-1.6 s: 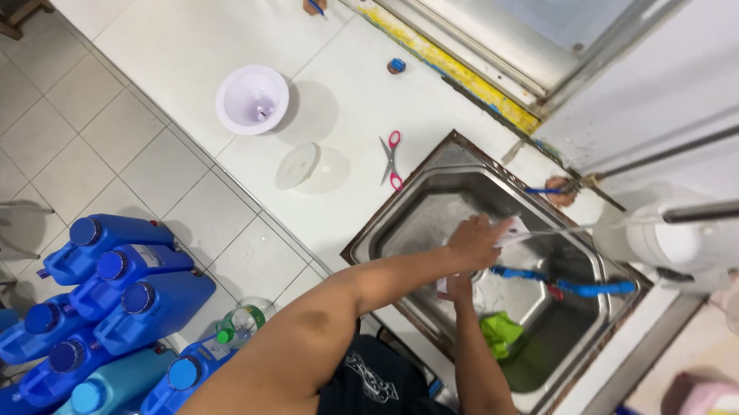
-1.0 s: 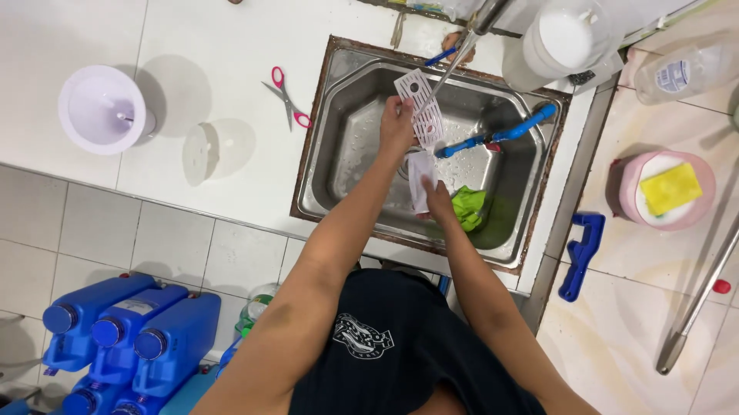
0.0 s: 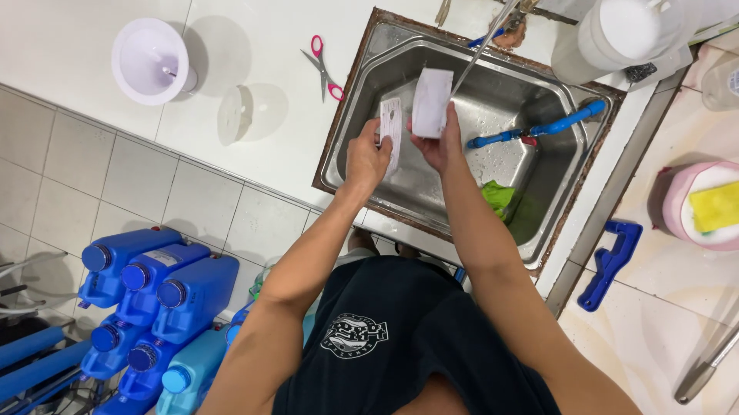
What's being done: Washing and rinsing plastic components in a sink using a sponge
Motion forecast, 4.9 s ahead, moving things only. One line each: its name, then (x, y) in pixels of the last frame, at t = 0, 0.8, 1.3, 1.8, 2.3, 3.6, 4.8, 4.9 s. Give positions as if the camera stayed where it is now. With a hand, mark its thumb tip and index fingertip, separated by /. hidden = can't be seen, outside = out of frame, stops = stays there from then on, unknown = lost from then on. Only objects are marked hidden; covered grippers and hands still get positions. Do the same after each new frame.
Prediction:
white slotted plastic grate: (390, 129) (398, 125) (417, 106) (473, 134) (510, 145) (465, 60) (482, 118) (482, 116)
small white plastic tray: (432, 103) (415, 101) (444, 145) stops
yellow and green sponge: (717, 207) (717, 207) (717, 207) (723, 202) (726, 190) (731, 207) stops
brush with orange and green handle: hidden hidden hidden hidden hidden outside (527, 139) (537, 142)
left hand: (387, 139)/(381, 122) (385, 135)/(391, 127) (419, 119)/(410, 114) (479, 140)/(485, 138) (529, 154)/(537, 147) (478, 37)/(472, 27) (512, 136)/(490, 144) (505, 137)/(484, 146)
right hand: (451, 101)/(420, 112) (415, 114)/(429, 98) (441, 93)/(441, 115) (720, 229)/(715, 223) (685, 212)/outside outside (533, 155)/(526, 131) (538, 156)/(536, 133)

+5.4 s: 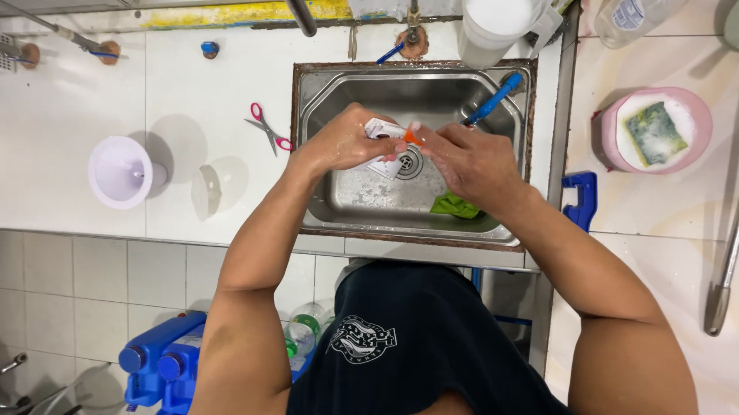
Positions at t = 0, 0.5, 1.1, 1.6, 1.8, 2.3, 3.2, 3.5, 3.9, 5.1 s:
white slotted plastic grate: (382, 130) (381, 132) (397, 145) (384, 140) (378, 142) (379, 138) (377, 125) (378, 122) (385, 131) (391, 146)
brush with orange and green handle: (415, 139) (421, 136) (422, 141) (424, 145) (450, 145) (453, 141) (444, 123) (447, 147) (435, 135) (419, 142)
left hand: (405, 149)/(400, 156) (401, 148)/(394, 155) (416, 163)/(408, 169) (409, 152)/(399, 167) (400, 154)/(388, 173) (402, 148)/(390, 169) (390, 131)/(379, 145) (397, 114)/(406, 115) (407, 125)/(418, 118) (413, 158)/(389, 163)
right hand: (429, 150)/(408, 128) (436, 144)/(420, 131) (428, 154)/(412, 138) (442, 159)/(423, 140) (449, 153)/(423, 138) (449, 150)/(424, 135) (458, 132)/(440, 118) (429, 162)/(435, 131) (428, 144)/(425, 120) (424, 147)/(425, 134)

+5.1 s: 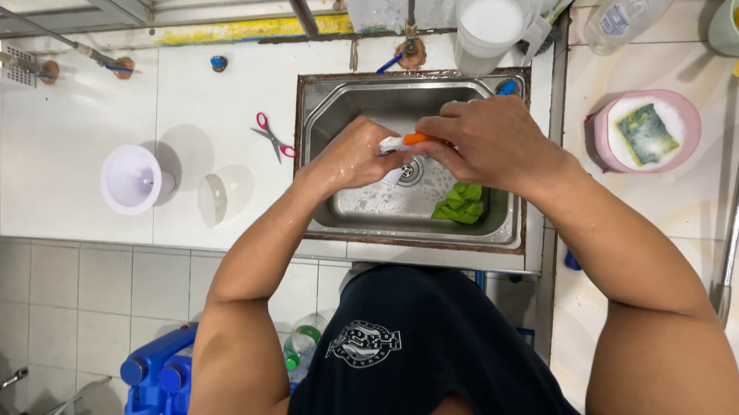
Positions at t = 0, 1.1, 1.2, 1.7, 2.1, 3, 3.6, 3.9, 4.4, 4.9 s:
white slotted plastic grate: (389, 145) (394, 146) (398, 139) (367, 143) (357, 144) (360, 146) (368, 141) (366, 143) (371, 151) (365, 148)
brush with orange and green handle: (416, 139) (409, 145) (414, 148) (390, 157) (385, 160) (377, 163) (384, 162) (381, 163) (386, 168) (383, 178)
left hand: (411, 156)/(388, 162) (407, 160)/(420, 144) (410, 157)/(420, 132) (348, 95)/(400, 125) (351, 96)/(371, 128) (356, 98)/(373, 132) (367, 92)/(381, 127) (369, 94)/(381, 128) (374, 104)/(383, 138) (364, 99)/(374, 134)
right hand: (420, 143)/(421, 132) (411, 152)/(427, 144) (416, 156)/(421, 153) (395, 162)/(376, 139) (387, 169)/(373, 148) (381, 171)/(366, 150) (389, 167)/(374, 147) (384, 175)/(373, 155) (391, 177)/(379, 159) (389, 184)/(376, 165)

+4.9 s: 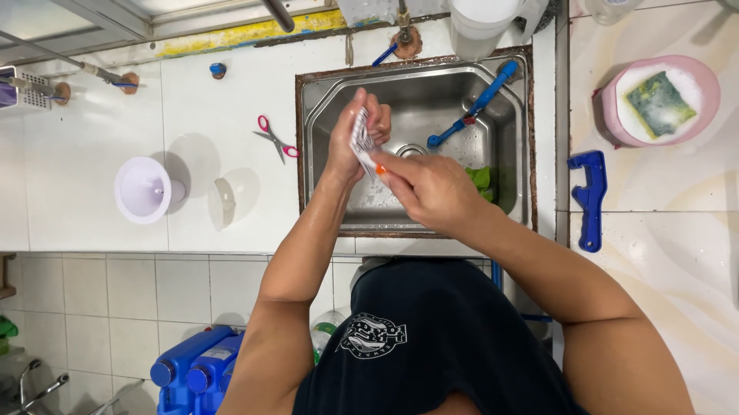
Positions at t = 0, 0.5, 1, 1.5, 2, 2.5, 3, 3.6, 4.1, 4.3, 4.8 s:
white slotted plastic grate: (361, 142) (366, 143) (367, 144) (362, 139) (333, 125) (334, 123) (338, 127) (347, 142) (360, 142) stops
brush with orange and green handle: (381, 171) (419, 158) (403, 167) (392, 186) (377, 179) (383, 169) (379, 174) (421, 186) (421, 190) (439, 184) (444, 175)
left hand: (357, 92)/(370, 126) (303, 89)/(365, 114) (353, 114)/(376, 123) (347, 107)/(371, 104) (302, 109)/(327, 83) (299, 106)/(319, 85) (303, 112)/(333, 81) (312, 117)/(362, 98) (325, 116)/(383, 95) (322, 116)/(383, 97) (346, 121)/(375, 132)
right hand: (387, 177)/(373, 157) (396, 167)/(409, 170) (409, 171)/(402, 167) (387, 190)/(405, 194) (378, 182)/(400, 191) (391, 163)/(390, 192) (382, 178)/(401, 195) (410, 191)/(429, 187) (405, 205)/(423, 175) (430, 191)/(444, 177) (442, 179)/(447, 175)

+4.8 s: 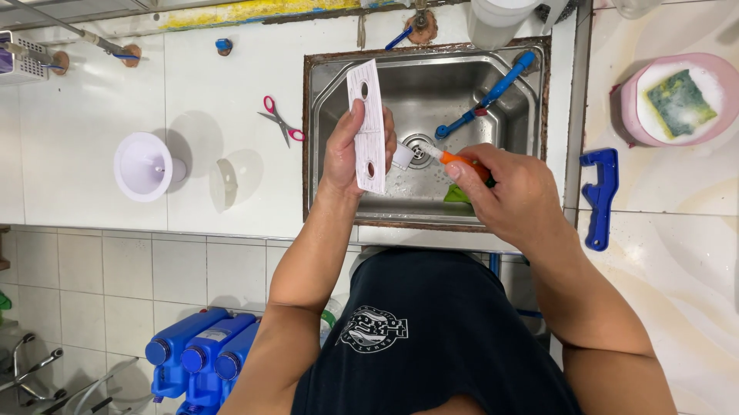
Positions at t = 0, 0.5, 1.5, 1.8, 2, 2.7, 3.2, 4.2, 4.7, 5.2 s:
white slotted plastic grate: (367, 128) (377, 126) (385, 103) (385, 105) (387, 103) (374, 136) (407, 165) (392, 171) (387, 164) (383, 164)
brush with orange and green handle: (456, 161) (456, 156) hidden hidden hidden (453, 122) (446, 154) hidden hidden (419, 186)
left hand: (357, 102)/(386, 114) (361, 97)/(386, 111) (373, 101)/(382, 128) (382, 103)/(382, 134) (383, 90)/(380, 124) (345, 108)/(381, 145) (400, 127)/(406, 154) (396, 144)/(385, 167) (391, 134)/(380, 159) (387, 128)/(382, 157)
right hand: (455, 166)/(459, 163) (457, 158)/(457, 160) (406, 143)/(398, 116) (410, 149)/(401, 126) (411, 148)/(403, 121) (450, 140)/(447, 116) (430, 161)/(430, 166) (414, 166)/(423, 171) (391, 176)/(411, 192) (395, 191)/(413, 199)

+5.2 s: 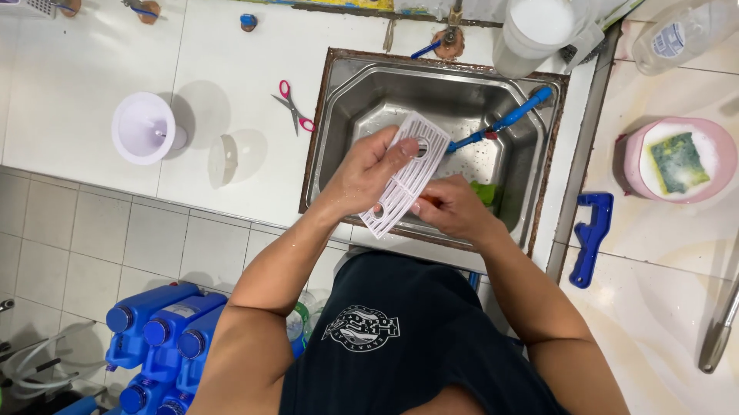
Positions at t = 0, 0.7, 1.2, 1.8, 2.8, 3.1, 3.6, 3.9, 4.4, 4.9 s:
white slotted plastic grate: (405, 175) (410, 181) (410, 180) (410, 172) (399, 166) (392, 164) (393, 161) (399, 162) (407, 168) (408, 173)
brush with orange and green handle: (428, 201) (439, 200) (436, 206) (421, 218) hidden hidden hidden hidden hidden hidden
left hand: (417, 142)/(405, 168) (416, 151)/(407, 177) (413, 147)/(404, 171) (415, 144)/(404, 164) (399, 137)/(377, 160) (389, 133)/(377, 159) (392, 133)/(382, 156) (400, 129)/(375, 154) (413, 139)/(389, 160) (408, 134)/(414, 168)
right hand: (405, 202)/(420, 212) (416, 201)/(424, 208) (416, 209)/(423, 214) (408, 222)/(416, 224) (401, 225)/(412, 230) (406, 218)/(414, 213) (411, 204)/(418, 206) (408, 215)/(424, 217) (404, 227)/(417, 232) (442, 182)/(442, 188)

